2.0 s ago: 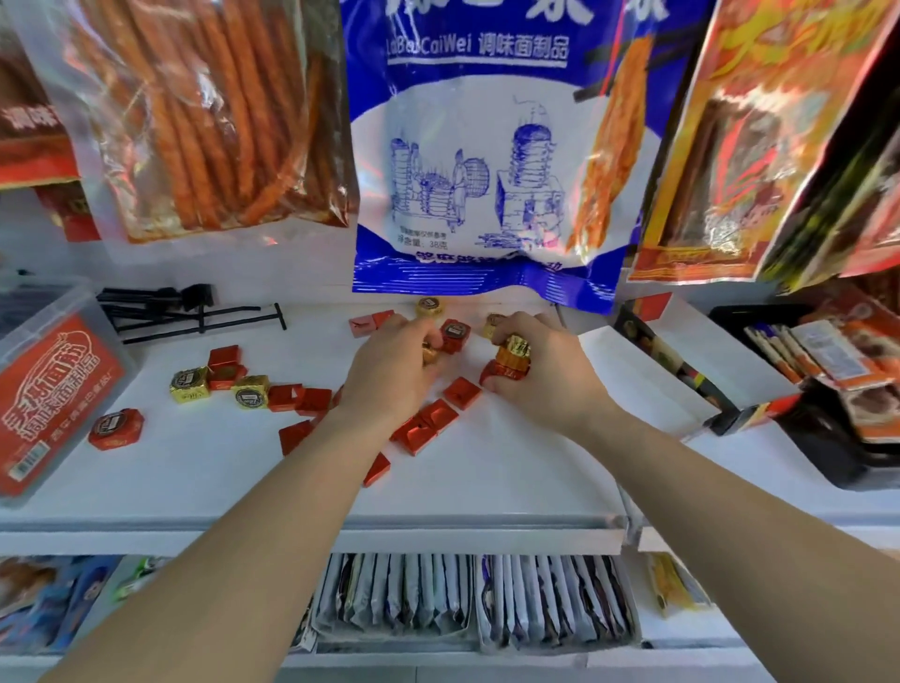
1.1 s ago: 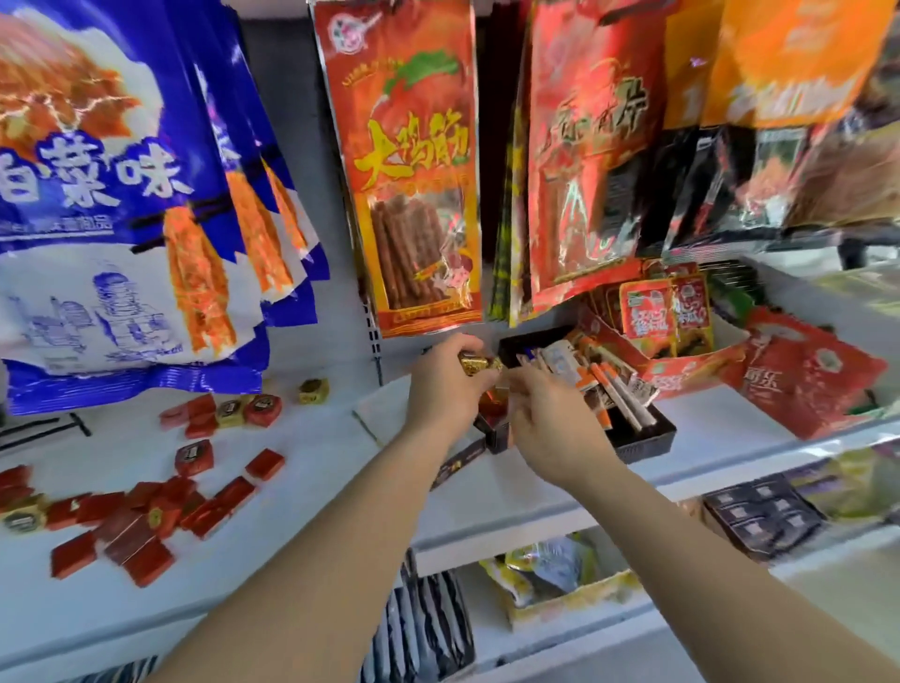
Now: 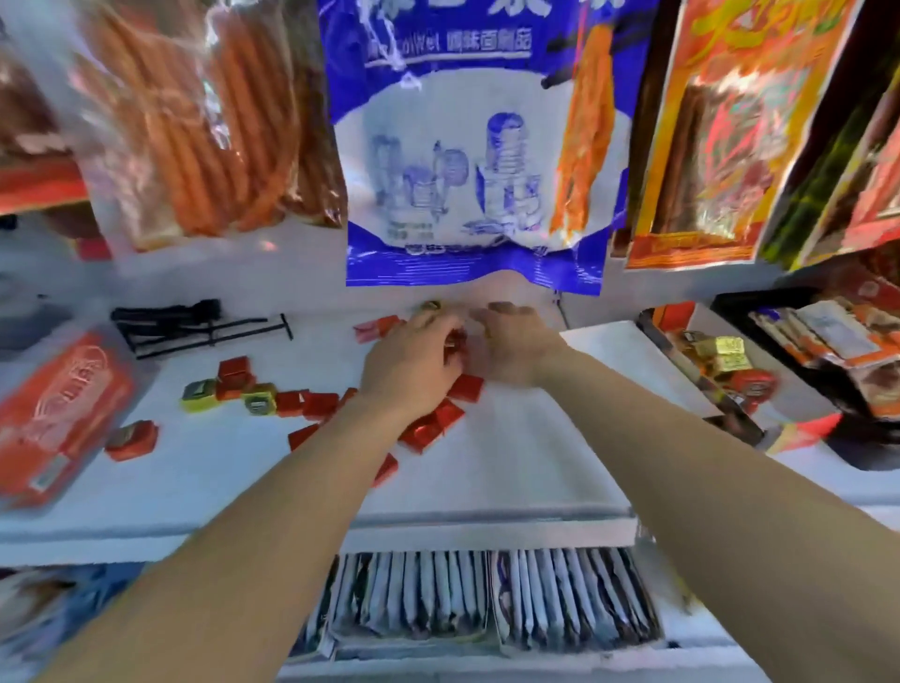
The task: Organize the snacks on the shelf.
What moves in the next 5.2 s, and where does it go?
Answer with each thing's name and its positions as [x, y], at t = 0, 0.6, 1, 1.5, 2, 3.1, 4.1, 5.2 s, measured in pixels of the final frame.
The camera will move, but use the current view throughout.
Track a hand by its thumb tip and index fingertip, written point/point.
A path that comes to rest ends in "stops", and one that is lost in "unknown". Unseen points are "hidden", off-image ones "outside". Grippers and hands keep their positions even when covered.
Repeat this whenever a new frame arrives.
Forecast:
red hexagonal chocolate: [454, 342] [454, 342] [454, 342] [454, 342] hidden [121, 446] [214, 408] [777, 348]
gold hexagonal chocolate: [486, 333] [475, 341] [434, 302] [396, 328] [379, 361] hidden hidden hidden
gold hexagonal chocolate: [420, 338] [419, 341] [356, 336] [154, 391] [109, 462] hidden [153, 432] [665, 314]
red hexagonal chocolate: [131, 439] [131, 439] [131, 439] [122, 456] [113, 473] hidden [177, 430] hidden
gold hexagonal chocolate: [260, 400] [260, 400] [260, 400] [260, 400] [260, 400] [226, 434] [282, 387] [682, 344]
left hand: [460, 355]/[461, 319] [432, 347]/[426, 330] [360, 341]/[369, 304] [172, 398]/[182, 361] [133, 467]/[118, 447] [158, 452]/[169, 434] [172, 435]/[156, 422] [700, 328]/[698, 310]
right hand: [469, 354]/[471, 319] [451, 350]/[447, 335] [418, 309]/[418, 293] [376, 327]/[364, 308] [359, 369]/[354, 360] [175, 438]/[200, 413] [243, 405]/[270, 383] [720, 361]/[737, 346]

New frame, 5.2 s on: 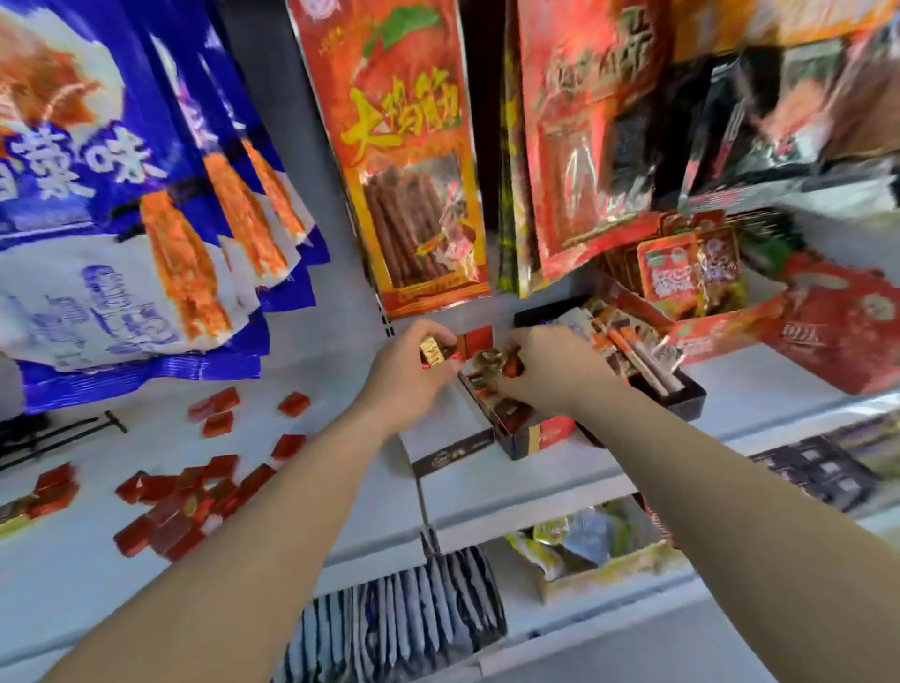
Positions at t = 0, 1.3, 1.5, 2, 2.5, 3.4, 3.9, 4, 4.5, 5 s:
gold hexagonal chocolate: [11, 515] [11, 515] [11, 515] [11, 515] [11, 515] outside outside outside [49, 538] [279, 531]
left hand: [461, 358]/[455, 343] [358, 478]/[359, 437] [237, 561]/[225, 473] [111, 627]/[122, 537] [112, 572]/[138, 532] [29, 530]/[31, 486] outside outside [41, 541]/[50, 514] [293, 548]/[287, 520]
right hand: [489, 380]/[510, 362] [464, 410]/[457, 392] [303, 502]/[301, 448] [195, 581]/[211, 515] [136, 548]/[150, 480] [141, 520]/[169, 504] outside/[25, 488] outside/[42, 477] [101, 549]/[144, 470] [393, 503]/[395, 471]

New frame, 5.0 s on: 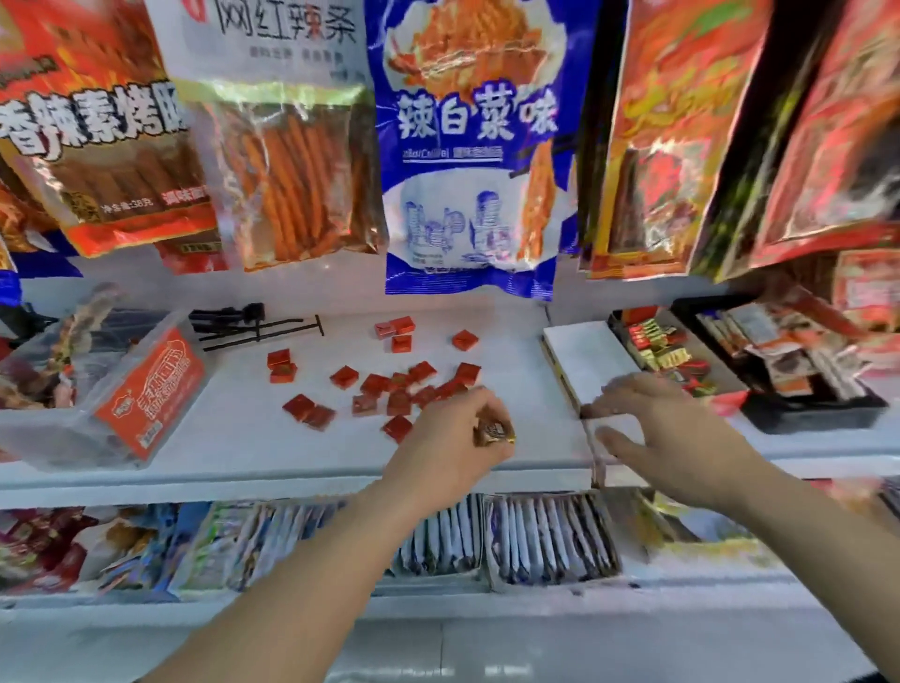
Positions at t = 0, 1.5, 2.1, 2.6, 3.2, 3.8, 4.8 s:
handful of red square candies: hidden hidden [369, 403] [336, 377] [347, 373] [327, 364] [585, 346]
handful of red square candies: hidden [441, 407] [460, 390] [431, 394] [381, 374] [388, 367] [607, 380]
left hand: [515, 444]/[512, 422] [416, 444]/[399, 411] [371, 405]/[364, 397] [346, 383]/[334, 374] [356, 379]/[349, 363] [334, 371]/[328, 354] [595, 346]/[594, 322]
right hand: [598, 430]/[589, 407] [437, 424]/[427, 401] [454, 406]/[446, 384] [418, 405]/[414, 380] [372, 379]/[365, 361] [373, 381]/[370, 351] [652, 368]/[628, 349]

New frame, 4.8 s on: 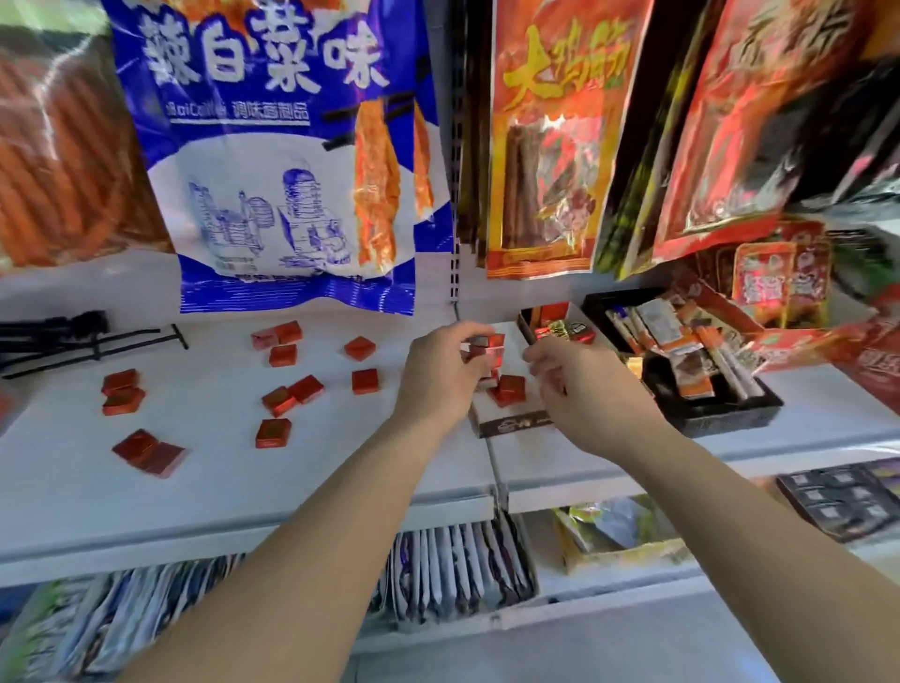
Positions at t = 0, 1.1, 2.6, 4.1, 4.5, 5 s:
red square candy: [122, 401] [122, 401] [122, 401] [237, 412] [482, 360] hidden
pair of red square candies: [149, 452] hidden [209, 459] [237, 414] [487, 361] hidden
small bunch of red square candies: [291, 396] [291, 396] [271, 393] [493, 351] [512, 382] [512, 382]
red square candy: [360, 348] [360, 348] [360, 348] [492, 336] hidden hidden
left hand: [493, 354]/[491, 326] [184, 473]/[195, 431] [234, 460]/[251, 425] [243, 426]/[248, 415] [497, 374]/[494, 336] [500, 395]/[497, 331]
right hand: [550, 377]/[527, 356] [345, 397]/[341, 369] [253, 410]/[248, 369] [470, 378]/[476, 328] [522, 371]/[527, 310] [540, 381]/[525, 336]

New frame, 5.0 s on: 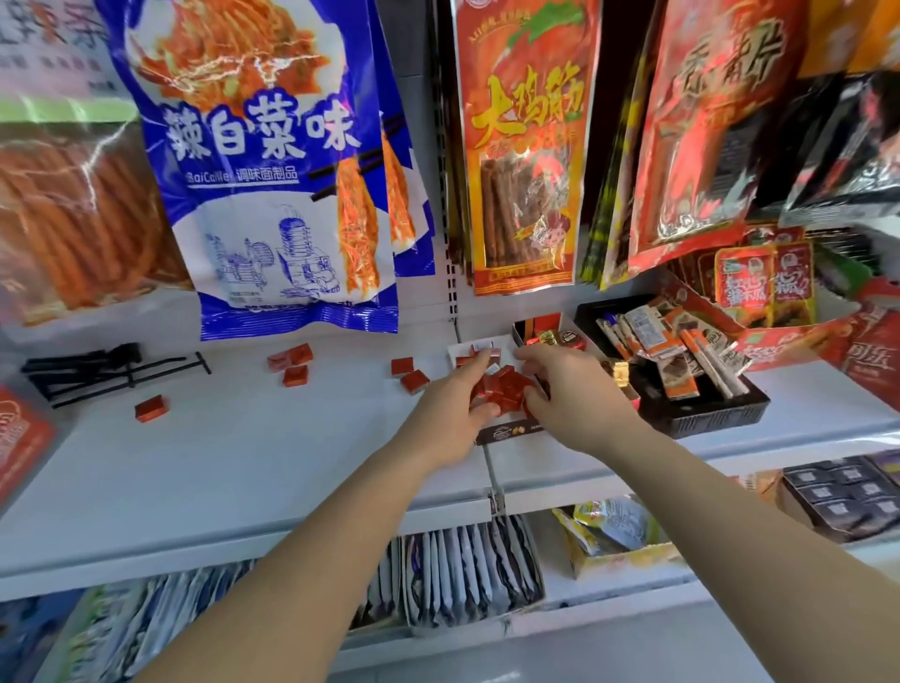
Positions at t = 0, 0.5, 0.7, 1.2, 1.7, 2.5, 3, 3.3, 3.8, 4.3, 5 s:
red square candy: [150, 408] [150, 408] [150, 408] [150, 408] [150, 408] [149, 406] [195, 417] [219, 455] [293, 456] [327, 438] [346, 430]
three red square candies: [292, 363] [292, 363] [292, 363] [292, 363] [292, 363] [292, 363] [281, 370] [302, 446] [340, 454] [391, 446] hidden
left hand: [494, 404]/[489, 344] [498, 409]/[485, 353] [468, 402]/[472, 363] [451, 424]/[447, 390] [481, 403]/[487, 388] [213, 417]/[185, 396] [203, 438]/[198, 397] [223, 459]/[235, 442] [309, 460]/[314, 434] [344, 434]/[357, 405] [372, 420]/[382, 402]
right hand: [530, 388]/[514, 347] [522, 374]/[507, 372] [500, 355]/[482, 348] [481, 363]/[468, 359] [527, 357]/[512, 353] [338, 403]/[343, 363] [254, 384]/[264, 363] [270, 461]/[268, 425] [300, 478]/[323, 430] [358, 463]/[392, 433] [420, 405]/[447, 406]

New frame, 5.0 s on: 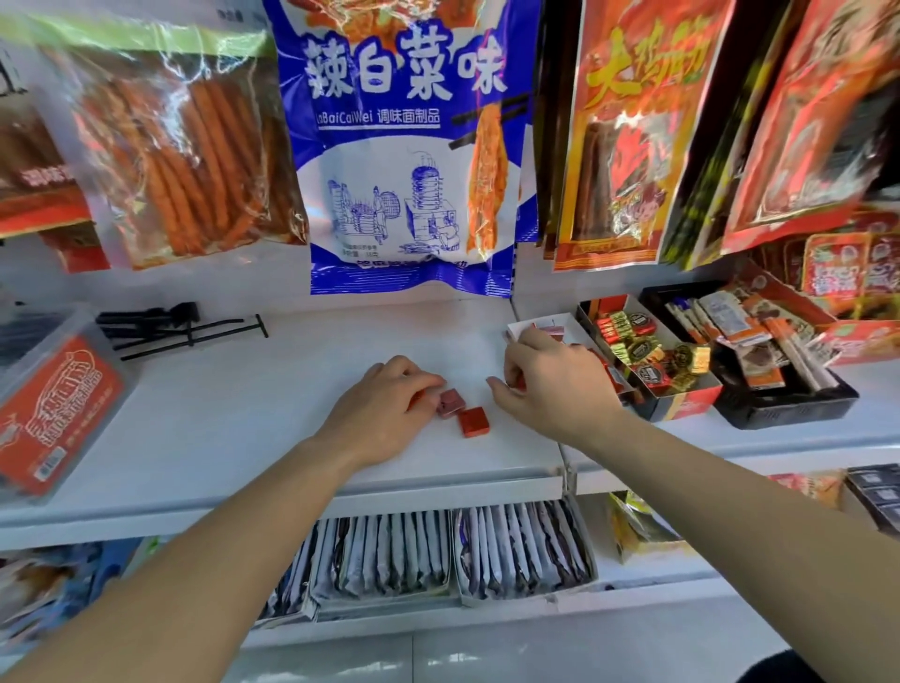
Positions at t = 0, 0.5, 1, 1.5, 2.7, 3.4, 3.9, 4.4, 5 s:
shallow white cardboard tray: [562, 345] [562, 345] [562, 345] [562, 345] [563, 366] [537, 378] [422, 422] stops
red square candy: [409, 398] [429, 393] [490, 409] hidden hidden hidden hidden hidden hidden
left hand: [440, 391]/[447, 374] [440, 404]/[442, 376] [489, 427]/[500, 390] [597, 370]/[601, 336] [537, 426]/[553, 390] [502, 407]/[505, 395] [406, 472]/[388, 439] [414, 456]/[402, 420] [390, 421]/[399, 406]
right hand: [491, 379]/[520, 381] [527, 333]/[530, 332] [570, 340]/[561, 342] [652, 338]/[642, 341] [611, 399]/[601, 392] [572, 429]/[556, 416] [453, 461]/[448, 421] [452, 442]/[457, 420] [469, 445]/[451, 423]

